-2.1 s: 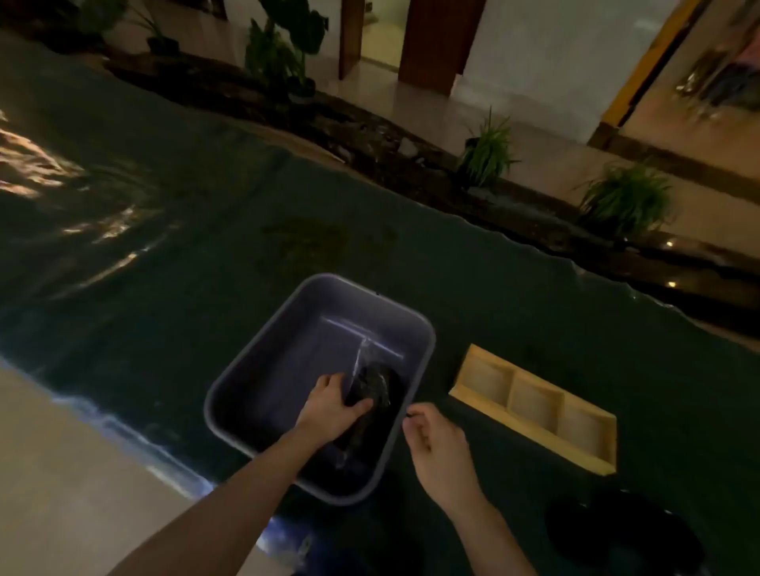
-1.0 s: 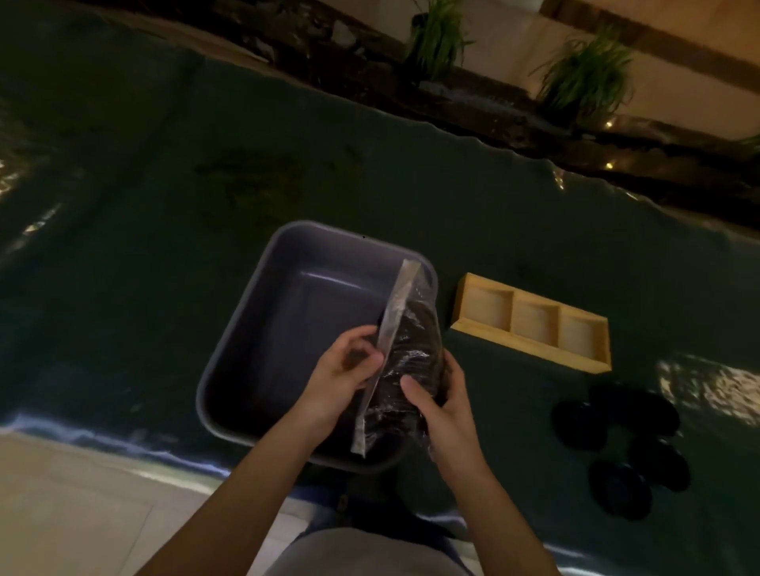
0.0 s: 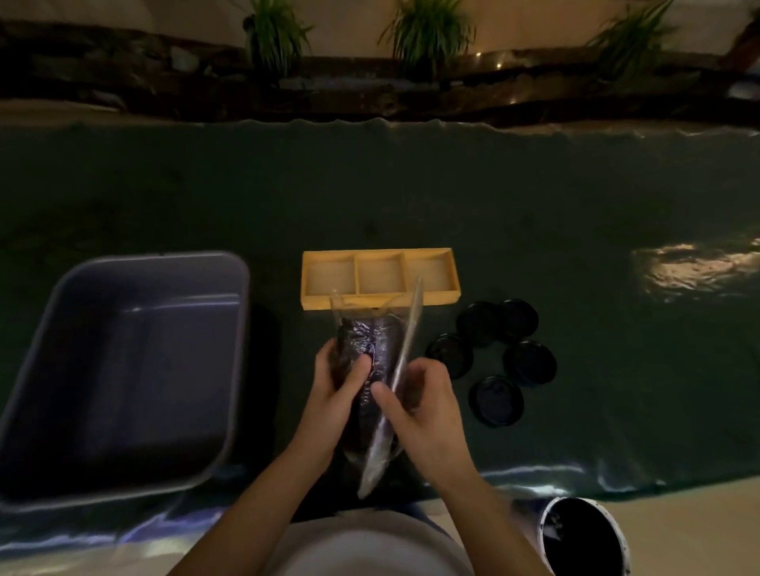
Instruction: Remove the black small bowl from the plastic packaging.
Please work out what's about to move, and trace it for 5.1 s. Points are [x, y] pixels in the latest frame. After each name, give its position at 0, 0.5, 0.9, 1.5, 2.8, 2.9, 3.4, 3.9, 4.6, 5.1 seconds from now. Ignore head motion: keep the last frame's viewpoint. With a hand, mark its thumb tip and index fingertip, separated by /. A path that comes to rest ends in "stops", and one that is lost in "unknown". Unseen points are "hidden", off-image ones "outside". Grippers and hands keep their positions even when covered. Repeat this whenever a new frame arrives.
clear plastic bag: [375, 380] [404, 371] [414, 364] [409, 352] [381, 374] [393, 376] [405, 383] [386, 377] [399, 387] [401, 390]
stack of small black bowls: [369, 380] [468, 380] [517, 360] [472, 343] [379, 366] [395, 386] stops
left hand: [370, 359]/[353, 334] [403, 352]/[376, 340] [426, 349]/[375, 316] [403, 335]/[346, 304] [341, 341]/[336, 341] [358, 356]/[358, 343] [376, 373]/[386, 373] [341, 382]/[329, 393] [350, 411]/[358, 394] [341, 371]/[355, 363]
right hand: [378, 384]/[398, 377] [434, 372]/[433, 359] [428, 368]/[431, 372] [446, 348]/[450, 365] [405, 344]/[390, 348] [398, 353]/[387, 353] [422, 365]/[418, 365] [441, 388]/[438, 382] [408, 475]/[402, 433] [387, 490]/[400, 477]

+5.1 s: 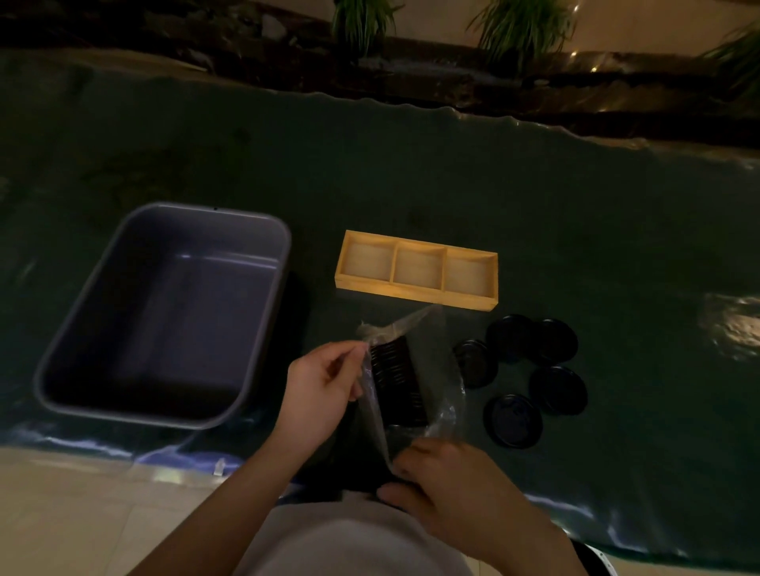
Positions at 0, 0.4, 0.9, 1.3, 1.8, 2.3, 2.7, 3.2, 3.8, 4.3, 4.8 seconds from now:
clear plastic bag: [412, 386] [411, 389] [422, 393] [428, 389] [455, 400] [443, 411] [444, 397] [403, 386] [371, 365] [369, 364] [388, 399]
stack of small black bowls: [397, 382] [397, 382] [388, 387] [396, 382] [403, 378] [408, 384] [432, 373] [445, 379] [510, 389] [528, 371] [470, 375]
left hand: [356, 353]/[372, 348] [358, 358]/[370, 347] [357, 348]/[366, 343] [356, 336]/[366, 336] [355, 340]/[370, 342] [382, 349]/[400, 374] [373, 335]/[392, 355] [329, 329]/[342, 340] [293, 335]/[302, 340] [319, 355]/[324, 355] [379, 324]/[384, 323]
right hand: [378, 481]/[394, 471] [388, 435]/[375, 345] [386, 409]/[362, 340] [405, 408]/[362, 351] [403, 414]/[379, 359] [378, 417]/[402, 348] [383, 409]/[410, 343] [400, 408]/[430, 344] [461, 420]/[498, 364] [456, 413]/[510, 346] [397, 413]/[434, 332]

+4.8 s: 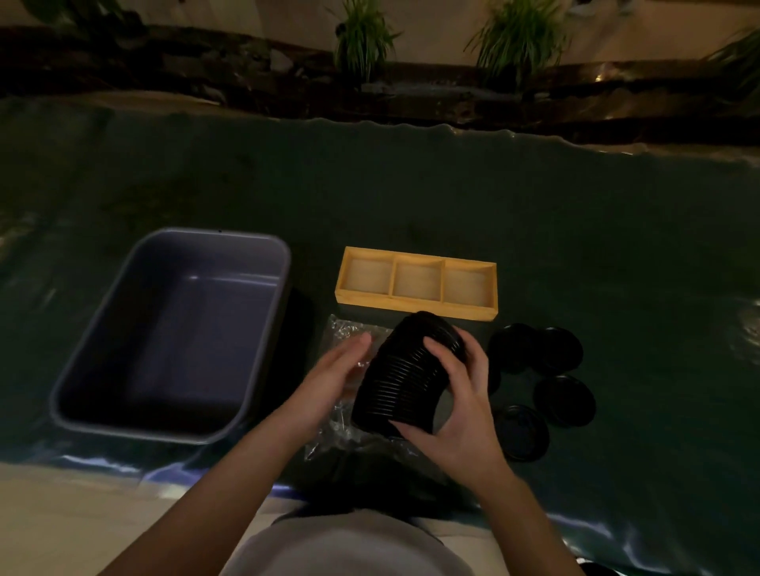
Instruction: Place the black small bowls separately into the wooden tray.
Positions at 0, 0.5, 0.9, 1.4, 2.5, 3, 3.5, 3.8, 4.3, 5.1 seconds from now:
stack of small black bowls: [404, 372] [388, 375] [385, 359] [377, 346] [392, 362] [341, 351] [312, 344] [296, 338] [303, 318] [379, 302]
short stack of small black bowls: hidden hidden hidden hidden hidden [420, 355] [390, 275] hidden hidden [365, 268]
left hand: [369, 336]/[378, 335] [400, 404]/[394, 313] [399, 403]/[375, 292] [402, 368]/[334, 303] [399, 409]/[359, 307] [366, 391]/[327, 310] [341, 379]/[295, 310] [332, 367]/[280, 307] [336, 347]/[286, 288] [393, 349]/[364, 265]
right hand: [389, 424]/[422, 342] [376, 423]/[408, 332] [391, 408]/[425, 343] [437, 367]/[443, 326] [405, 391]/[442, 326] [404, 369]/[417, 321] [365, 287]/[397, 253] [350, 290]/[358, 242] [345, 268]/[364, 237] [378, 320]/[412, 267]

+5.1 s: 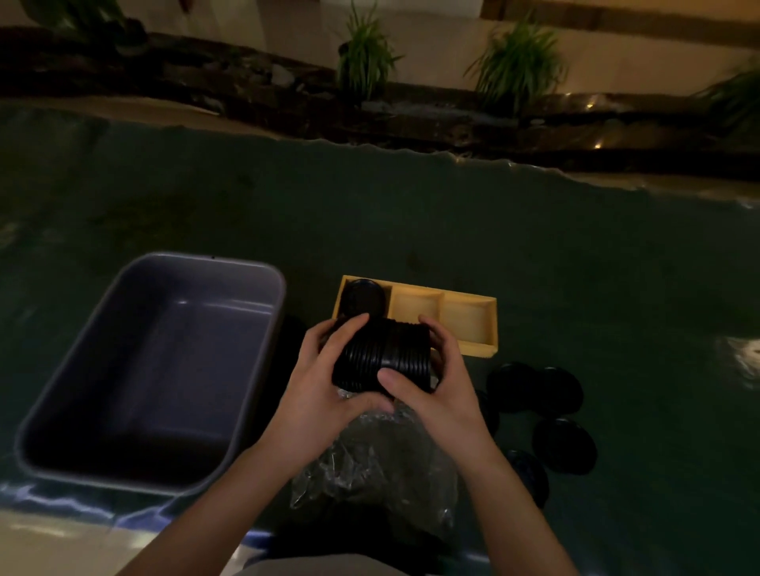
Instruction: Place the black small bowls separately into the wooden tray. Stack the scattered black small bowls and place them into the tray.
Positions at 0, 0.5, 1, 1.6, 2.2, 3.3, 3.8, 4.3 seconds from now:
stack of small black bowls: [381, 356] [413, 351] [389, 310] [382, 297] [442, 341] [464, 315] stops
short stack of small black bowls: hidden hidden [435, 318] [417, 308] stops
left hand: [395, 408]/[367, 315] [424, 389]/[396, 312] [410, 337]/[380, 279] [401, 323]/[374, 267] [452, 379]/[434, 306] [428, 382]/[432, 365] [451, 388]/[456, 375] [495, 408]/[503, 387]
right hand: [380, 376]/[416, 316] [416, 371]/[447, 321] [416, 326]/[451, 289] [398, 307]/[417, 282] [421, 353]/[467, 303] [437, 325]/[468, 287] [476, 356]/[499, 328] [535, 493]/[543, 482]

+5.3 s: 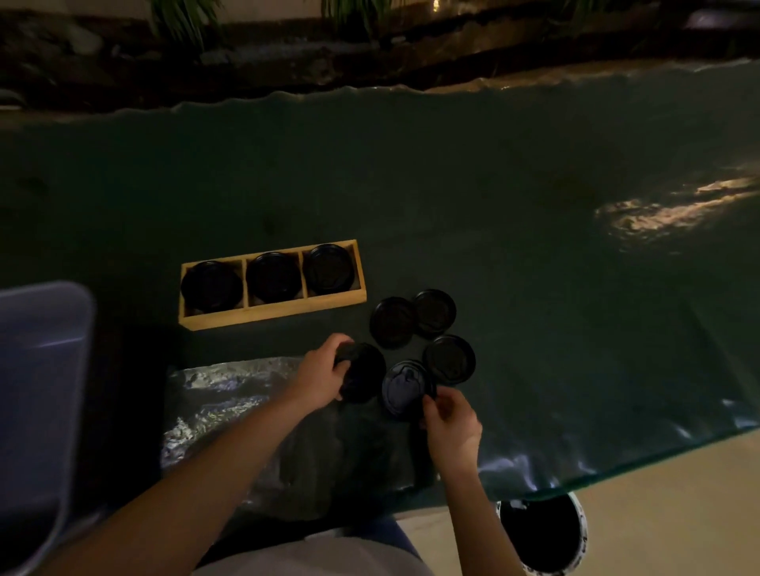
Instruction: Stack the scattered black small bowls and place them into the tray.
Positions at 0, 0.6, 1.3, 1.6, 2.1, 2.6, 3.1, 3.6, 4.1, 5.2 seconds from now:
small black bowl: [359, 371] [368, 363] [369, 357] [372, 354] [353, 348] [338, 343] [330, 343] [322, 350] [329, 260] [320, 268]
small black bowl: [407, 388] [368, 359] [368, 352] [373, 351] [353, 345] [338, 340] [330, 340] [322, 348] [328, 258] [319, 266]
small black bowl: [449, 359] [448, 356] [405, 350] [369, 350] [350, 346] [336, 340] [328, 339] [321, 348] [328, 257] [319, 265]
small black bowl: [432, 311] [432, 311] [432, 311] [432, 311] [432, 310] [391, 316] [385, 307] [321, 344] [328, 253] [318, 261]
small black bowl: [393, 322] [393, 322] [393, 322] [393, 322] [393, 322] [393, 322] [385, 311] [321, 346] [329, 255] [318, 263]
left hand: [346, 360]/[351, 345] [360, 357]/[355, 335] [362, 334]/[362, 327] [367, 352]/[363, 322] [347, 348]/[341, 321] [331, 340]/[326, 318] [316, 325]/[315, 320] [321, 342]/[308, 325] [261, 371]/[251, 352] [189, 422]/[172, 420]
right hand: [428, 399]/[430, 398] [452, 358]/[465, 356] [421, 356]/[425, 350] [410, 332]/[414, 329] [423, 333]/[430, 286] [374, 340]/[391, 292] [365, 328]/[398, 287] [328, 348]/[336, 321] [333, 258]/[347, 245] [332, 421]/[333, 446]

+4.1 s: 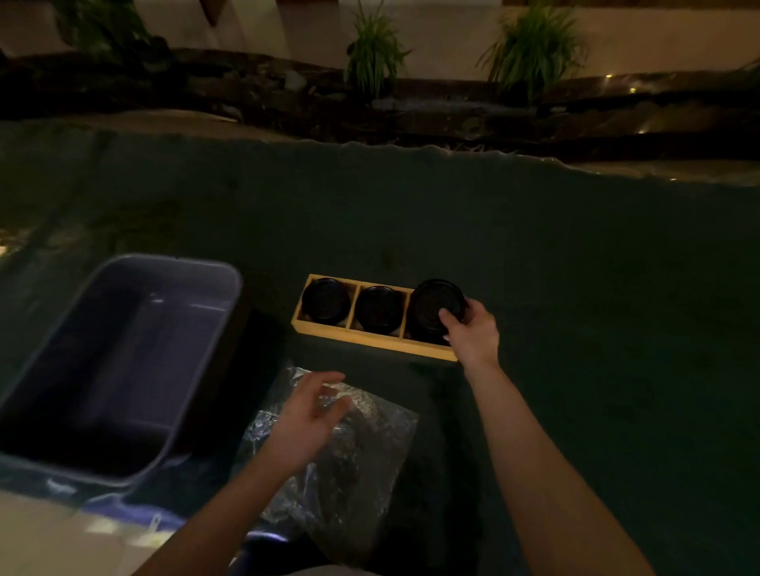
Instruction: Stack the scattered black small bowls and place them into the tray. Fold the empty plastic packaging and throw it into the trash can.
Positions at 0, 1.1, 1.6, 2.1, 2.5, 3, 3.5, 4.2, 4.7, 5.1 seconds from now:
clear plastic bag: [329, 457] [321, 458] [316, 439] [275, 348] [258, 338] [222, 275] [252, 307] [246, 357] [249, 273] [244, 284]
left hand: [346, 397]/[343, 375] [272, 413]/[258, 404] [262, 397]/[267, 405] [187, 305]/[191, 309] [160, 269]/[172, 275] [104, 226]/[121, 236] [130, 236]/[140, 244] [170, 226]/[169, 137] [241, 267]/[274, 272] [225, 265]/[246, 238]
right hand: [440, 311]/[456, 302] [391, 471]/[384, 496] [383, 513]/[373, 525] [398, 447]/[387, 442] [392, 309]/[381, 300] [362, 282]/[361, 295] [442, 278]/[404, 280] [297, 309]/[313, 263] [288, 254]/[292, 271] [328, 275]/[297, 257]

